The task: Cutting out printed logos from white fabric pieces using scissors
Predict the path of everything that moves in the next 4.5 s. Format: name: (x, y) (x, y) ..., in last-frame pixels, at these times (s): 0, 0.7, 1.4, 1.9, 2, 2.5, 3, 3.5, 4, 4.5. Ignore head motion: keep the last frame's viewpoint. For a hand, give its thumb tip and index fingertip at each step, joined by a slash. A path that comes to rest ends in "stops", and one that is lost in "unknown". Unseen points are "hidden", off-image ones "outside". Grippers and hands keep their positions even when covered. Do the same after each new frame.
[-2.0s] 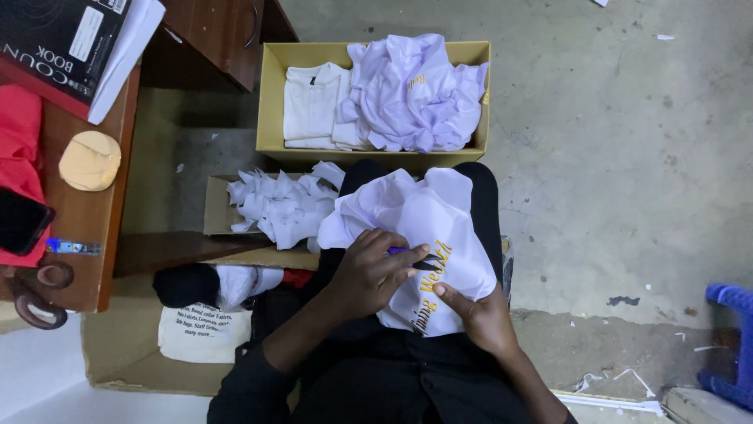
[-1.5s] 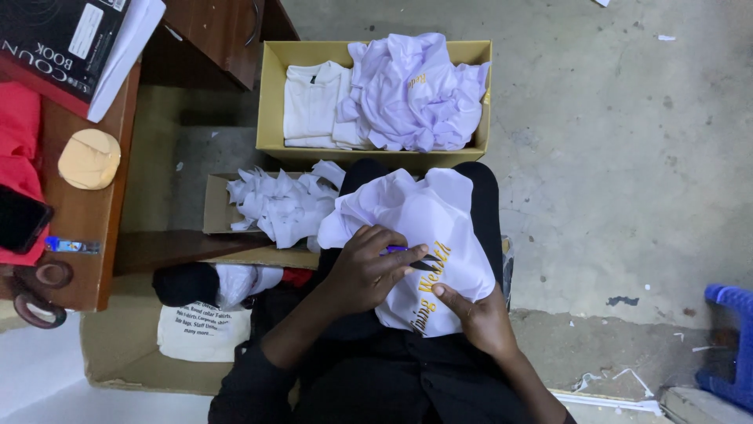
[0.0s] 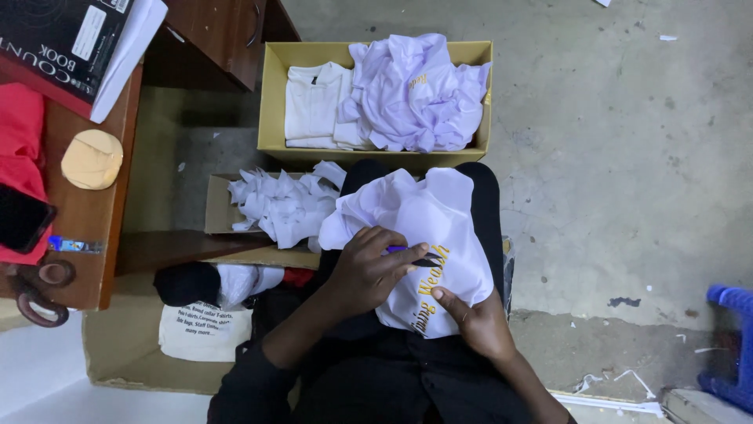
white embroidered shirt: (418, 241) (417, 241) (426, 234) (425, 225) (425, 225) (422, 224) (420, 224) (418, 225) (419, 225) (447, 231)
purple thread snips: (412, 256) (412, 255) (413, 240) (408, 265) (410, 273) (407, 267) (408, 268) (403, 264) (405, 261) (425, 302)
left hand: (410, 264)/(425, 247) (412, 260)/(428, 248) (414, 247)/(425, 224) (418, 275)/(426, 250) (417, 281)/(427, 258) (412, 276)/(421, 255) (415, 277)/(423, 256) (413, 270)/(418, 262) (409, 269)/(418, 257) (439, 310)/(434, 276)
right hand: (435, 291)/(445, 255) (434, 291)/(443, 256) (469, 252)/(452, 233) (462, 254)/(460, 243) (459, 253)/(460, 246) (460, 253)/(454, 241) (461, 257)/(455, 246) (458, 257)/(452, 248) (458, 257)/(452, 249) (476, 291)/(480, 268)

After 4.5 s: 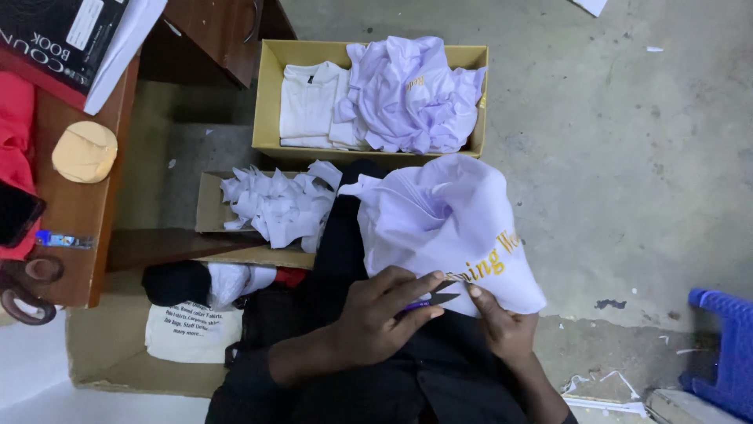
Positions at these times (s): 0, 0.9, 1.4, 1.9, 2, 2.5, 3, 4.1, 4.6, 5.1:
white embroidered shirt: (445, 231) (443, 232) (441, 232) (441, 234) (441, 233) (442, 234) (451, 245) stops
purple thread snips: (426, 300) (440, 282) (436, 283) (440, 277) (440, 276) (438, 273) (429, 271) (432, 277) (432, 271) (434, 271)
left hand: (439, 308)/(435, 274) (443, 288)/(446, 259) (443, 288)/(442, 258) (441, 283)/(443, 261) (442, 283)/(441, 260) (438, 279)/(442, 259) (429, 282)/(453, 268) (436, 286)/(454, 268) (434, 279)/(448, 273) (431, 276)/(448, 270)
right hand: (474, 290)/(478, 268) (455, 300)/(463, 274) (453, 295)/(459, 270) (454, 289)/(462, 265) (452, 295)/(461, 269) (458, 290)/(463, 264) (475, 281)/(472, 255) (465, 272)/(465, 254) (461, 274)/(459, 260) (465, 277)/(460, 263)

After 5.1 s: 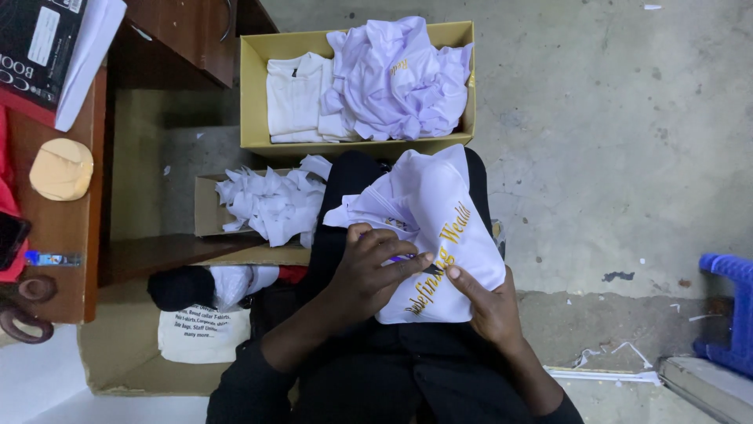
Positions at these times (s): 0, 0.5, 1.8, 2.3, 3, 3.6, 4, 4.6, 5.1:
white embroidered shirt: (426, 234) (427, 231) (424, 232) (408, 223) stops
purple thread snips: (415, 263) (411, 272) (412, 267) (402, 245) (400, 267) stops
left hand: (414, 269)/(430, 261) (415, 282)/(428, 262) (414, 273)/(428, 269) (415, 249)/(420, 230) (402, 278)/(412, 257) (406, 273)/(416, 252) (407, 273)/(416, 255) stops
right hand: (446, 268)/(441, 253) (450, 252)/(447, 241) (444, 261)/(445, 238) (407, 270)/(417, 260) (439, 255)/(445, 233) (438, 259)/(449, 232) (438, 257)/(449, 233) (433, 261)/(442, 239) (434, 261)/(441, 237)

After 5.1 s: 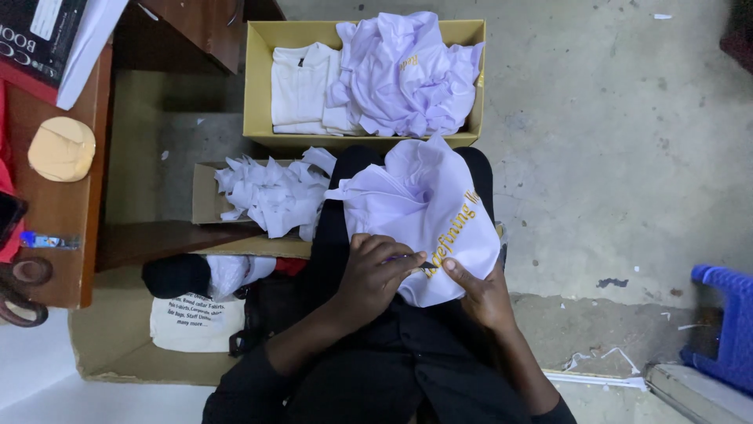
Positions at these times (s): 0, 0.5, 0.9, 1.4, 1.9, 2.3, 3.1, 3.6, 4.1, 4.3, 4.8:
white embroidered shirt: (420, 219) (427, 228) (440, 219) (484, 240) (445, 232) (416, 267) (445, 262) (449, 263) (446, 263) stops
purple thread snips: (411, 261) (360, 217) (356, 220) (349, 226) (339, 234) (383, 253) (413, 273) (423, 284) stops
left hand: (416, 267)/(425, 258) (378, 225)/(365, 212) (478, 271)/(477, 257) (435, 246)/(436, 206) (378, 242)/(363, 251) (424, 260)/(406, 269) (413, 283)/(427, 246) (424, 293)/(435, 269) (419, 292)/(434, 271) (422, 290)/(433, 276) (419, 288)/(428, 271)
right hand: (443, 261)/(451, 237) (458, 278)/(463, 250) (485, 227)/(502, 200) (511, 230)/(505, 218) (525, 223)/(508, 214) (453, 304)/(441, 283) (450, 294)/(442, 257) (456, 285)/(454, 245) (453, 286)/(451, 251) (445, 287)/(442, 254) (440, 287)/(439, 247)

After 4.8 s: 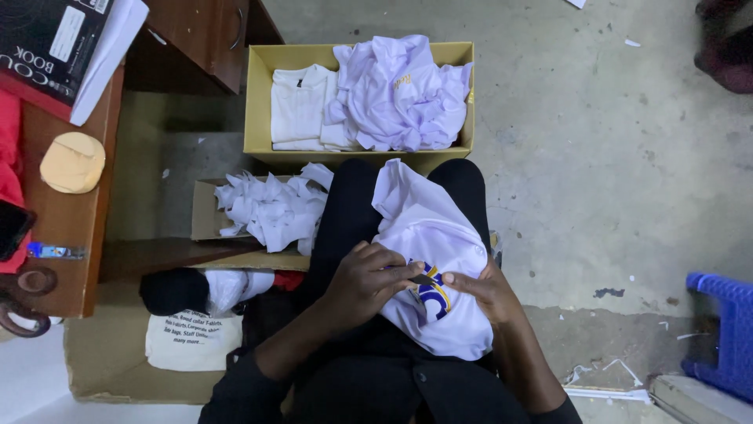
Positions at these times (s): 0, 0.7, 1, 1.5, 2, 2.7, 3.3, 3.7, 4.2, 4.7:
white embroidered shirt: (434, 259) (441, 259) (442, 259) (442, 259) (439, 260) (444, 256) (443, 257) (442, 253) (441, 255) (449, 252)
purple thread snips: (418, 278) (427, 270) (431, 269) (429, 263) (420, 260) (424, 256) (425, 258) (417, 247) (418, 248) (373, 220)
left hand: (414, 285)/(422, 268) (431, 279)/(427, 251) (431, 279)/(430, 252) (431, 274)/(430, 246) (426, 269)/(430, 249) (425, 265)/(421, 240) (430, 264)/(424, 237) (420, 257)/(414, 234) (418, 254)/(419, 236) (397, 226)/(389, 233)
right hand: (433, 282)/(431, 245) (457, 252)/(443, 226) (462, 247)/(448, 224) (463, 245)/(451, 220) (455, 245)/(442, 225) (466, 245)/(441, 230) (466, 246)/(444, 229) (469, 243)/(444, 230) (472, 246)/(449, 229) (485, 267)/(462, 239)

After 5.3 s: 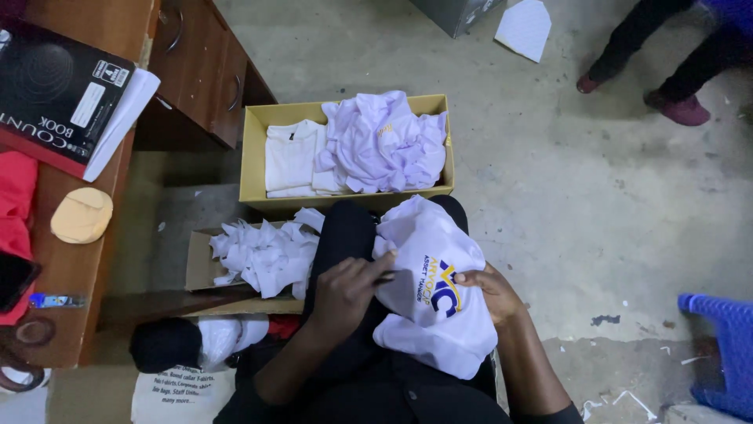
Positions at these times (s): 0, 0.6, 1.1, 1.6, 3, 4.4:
purple thread snips: (382, 276) (403, 285) (405, 286) (402, 283) (408, 288) (413, 292)
left hand: (380, 275)/(396, 254) (410, 296)/(411, 261) (411, 293)/(409, 264) (406, 289)/(406, 267) (410, 296)/(410, 271) (416, 301)/(414, 279)

